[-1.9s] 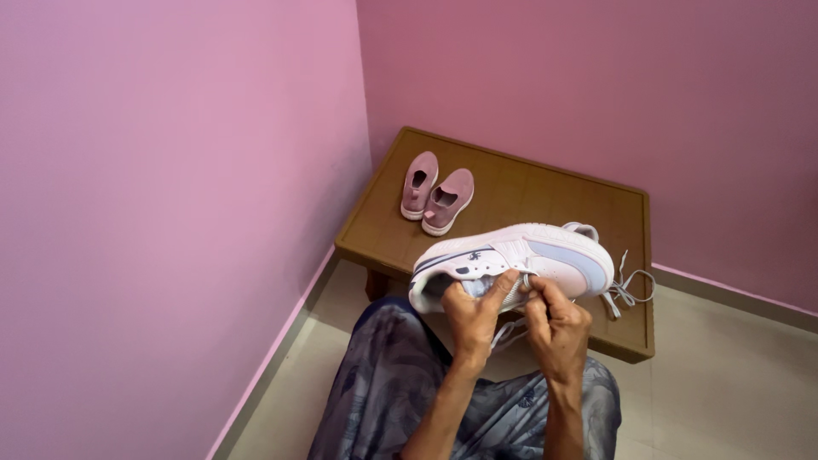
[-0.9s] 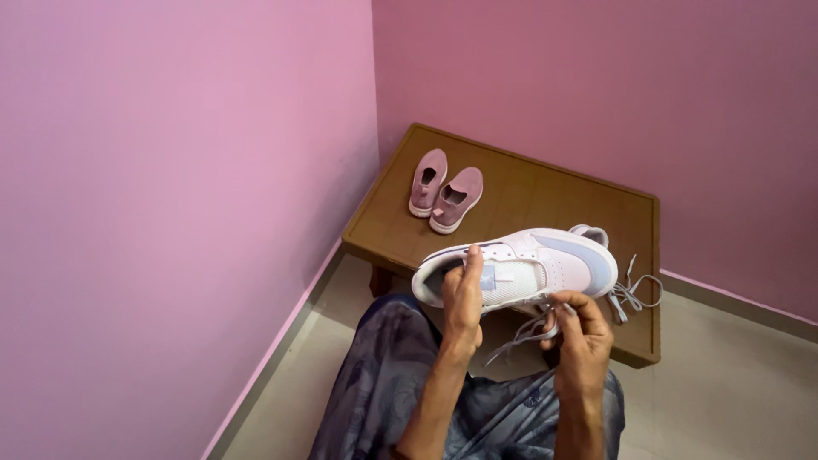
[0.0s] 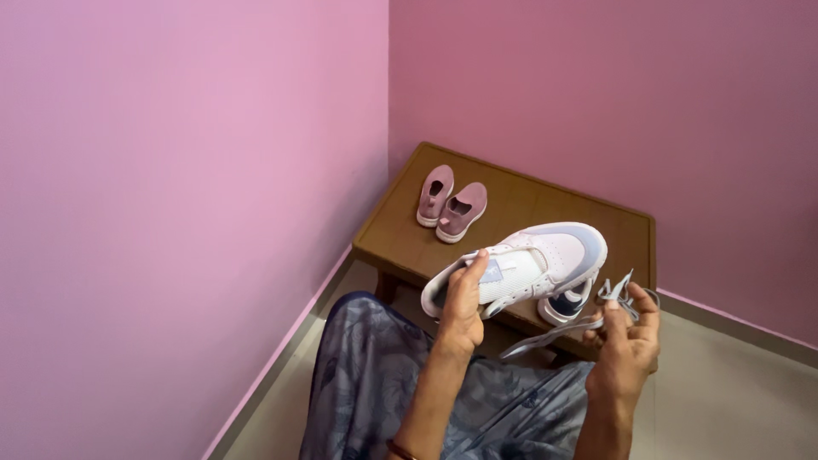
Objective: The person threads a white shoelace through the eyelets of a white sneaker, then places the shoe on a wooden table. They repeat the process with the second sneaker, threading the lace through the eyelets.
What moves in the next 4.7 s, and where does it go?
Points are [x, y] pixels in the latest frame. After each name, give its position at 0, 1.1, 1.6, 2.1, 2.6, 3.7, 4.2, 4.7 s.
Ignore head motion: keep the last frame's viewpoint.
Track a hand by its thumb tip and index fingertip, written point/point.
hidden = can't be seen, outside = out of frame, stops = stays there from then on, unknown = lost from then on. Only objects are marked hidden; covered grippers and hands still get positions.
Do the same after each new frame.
white sneaker: [516, 271] [490, 270] [496, 279] [515, 258] [506, 254] [504, 248] [507, 234] [512, 230]
white sneaker: [567, 296] [567, 296] [567, 296] [567, 296] [567, 296] [567, 296] [549, 251] [549, 251]
white shoelace: [575, 326] [594, 339] [569, 348] [566, 351] [553, 352] [570, 335] [569, 294] [558, 303]
left hand: [481, 253]/[499, 252] [475, 258]/[485, 253] [485, 269]/[493, 267] [516, 252]/[518, 249] [563, 245]/[558, 232] [481, 287]/[488, 248] [500, 271]/[500, 248] [512, 288]/[510, 240]
right hand: [611, 303]/[629, 287] [633, 322]/[632, 312] [597, 328]/[597, 317] [583, 342]/[582, 335] [560, 343]/[559, 338] [559, 328]/[578, 321] [531, 292]/[557, 285] [543, 302]/[551, 300]

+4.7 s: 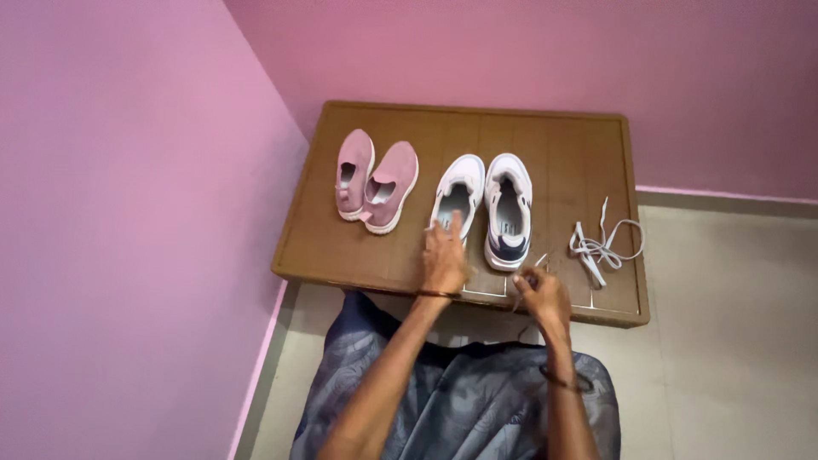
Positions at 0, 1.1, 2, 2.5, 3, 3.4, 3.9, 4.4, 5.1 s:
white shoelace: [532, 272] [576, 250] [553, 269] stops
white shoelace: [601, 248] [601, 248] [601, 248] [601, 248] [601, 248] [601, 248] [598, 240] [630, 259] [618, 437]
left hand: [473, 271]/[454, 215] [579, 259]/[575, 225] [521, 317]/[509, 294] [482, 351]/[482, 340] [460, 362]/[461, 350] [463, 359]/[463, 348] [460, 352]/[462, 343] [473, 342]/[475, 332] [494, 328]/[496, 317]
right hand: [514, 278]/[524, 271] [581, 258]/[584, 238] [571, 322]/[579, 298] [568, 329]/[573, 318] [562, 329]/[565, 319] [574, 312]/[577, 302] [593, 276]/[593, 257] [649, 292]/[653, 270] outside

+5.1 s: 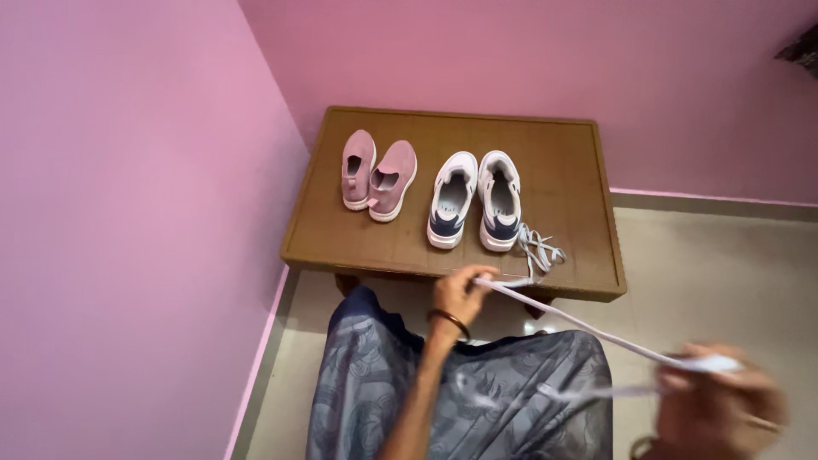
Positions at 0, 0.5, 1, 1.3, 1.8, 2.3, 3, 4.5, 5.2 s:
white shoelace: [539, 249] [539, 249] [540, 234] [544, 211] [562, 225] stops
white shoelace: [596, 335] [447, 293] [366, 254] [370, 242] [449, 263] [506, 291] [603, 269] [450, 290] [476, 283]
left hand: [491, 279]/[492, 271] [331, 252]/[351, 235] [326, 240]/[344, 230] [349, 236]/[365, 228] [428, 246]/[437, 228] [488, 306]/[519, 310] [452, 302]/[484, 301] [446, 258]/[461, 239] [455, 256]/[483, 247]
right hand: [720, 372]/[711, 381] [534, 308]/[523, 300] [515, 251]/[514, 243] [536, 229]/[537, 220] [478, 306]/[468, 274] [582, 224]/[572, 197] outside/[817, 198] [478, 303]/[476, 290] [502, 303]/[496, 304]

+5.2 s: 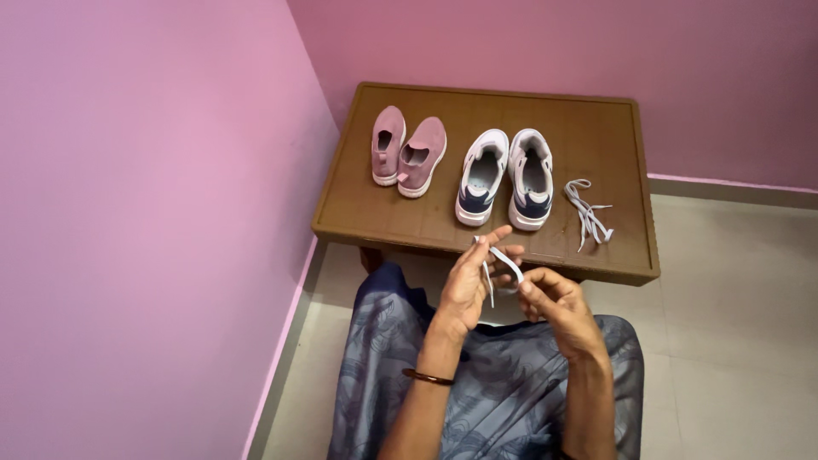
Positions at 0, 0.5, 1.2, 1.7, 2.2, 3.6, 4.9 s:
white sneaker: [530, 179] [530, 179] [530, 179] [530, 179] [532, 178] [530, 242] [496, 253]
white shoelace: [502, 262] [511, 273] [595, 267] [588, 210] [562, 280] [610, 278] [590, 283]
left hand: [480, 238]/[507, 230] [502, 247]/[526, 241] [489, 253]/[502, 246] [472, 248]/[484, 244] [462, 248]/[471, 245] [505, 276]/[528, 247] [499, 278]/[456, 207]
right hand: [526, 285]/[519, 286] [504, 299]/[496, 291] [594, 266]/[595, 262] [584, 203]/[577, 201] [539, 193]/[563, 209] [580, 292]/[587, 282] [554, 301]/[561, 275]

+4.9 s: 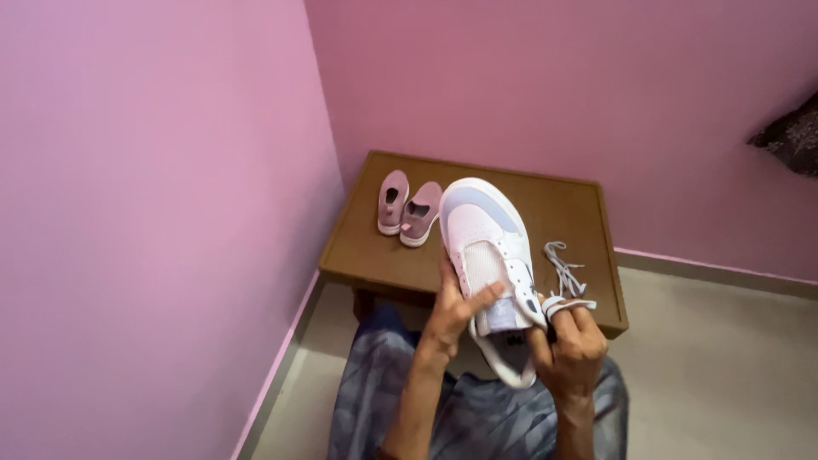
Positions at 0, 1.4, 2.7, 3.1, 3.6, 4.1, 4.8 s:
white sneaker: [492, 275] [515, 344] [499, 325] [499, 325] [496, 319] [504, 327] [520, 351]
white shoelace: [566, 304] [672, 182] [496, 305] [496, 305] [494, 304] [494, 311] [539, 246]
left hand: [495, 292]/[459, 239] [522, 343]/[507, 295] [506, 324]/[494, 281] [507, 316]/[491, 283] [504, 313]/[487, 276] [515, 325]/[498, 280] [521, 362]/[522, 306]
right hand: [538, 320]/[544, 297] [660, 178]/[639, 185] [519, 333]/[511, 332] [520, 336]/[515, 324] [515, 344]/[505, 325] [517, 351]/[511, 356] [656, 233]/[640, 217]

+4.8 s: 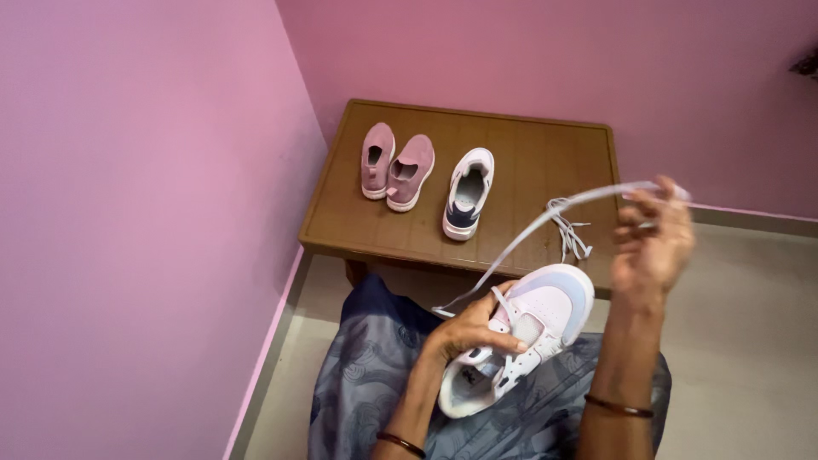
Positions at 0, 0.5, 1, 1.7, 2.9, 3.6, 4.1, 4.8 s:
white sneaker: [520, 340] [493, 308] [495, 302] [503, 306] [501, 300] [494, 293] [491, 290] [487, 293]
white shoelace: [543, 220] [599, 305] [531, 282] [542, 287] [538, 280] [525, 276] [499, 278] [494, 277]
left hand: [521, 350]/[523, 285] [498, 303]/[485, 258] [509, 301]/[475, 247] [514, 311]/[479, 240] [515, 304]/[465, 235] [518, 303]/[456, 233] [510, 303]/[455, 235] [505, 303]/[455, 239]
right hand: [681, 204]/[662, 186] [646, 284]/[624, 273] [545, 291]/[543, 277] [551, 293]/[552, 283] [555, 289]/[567, 286] [531, 290]/[547, 283] [525, 289]/[528, 278] [528, 287]/[527, 281]

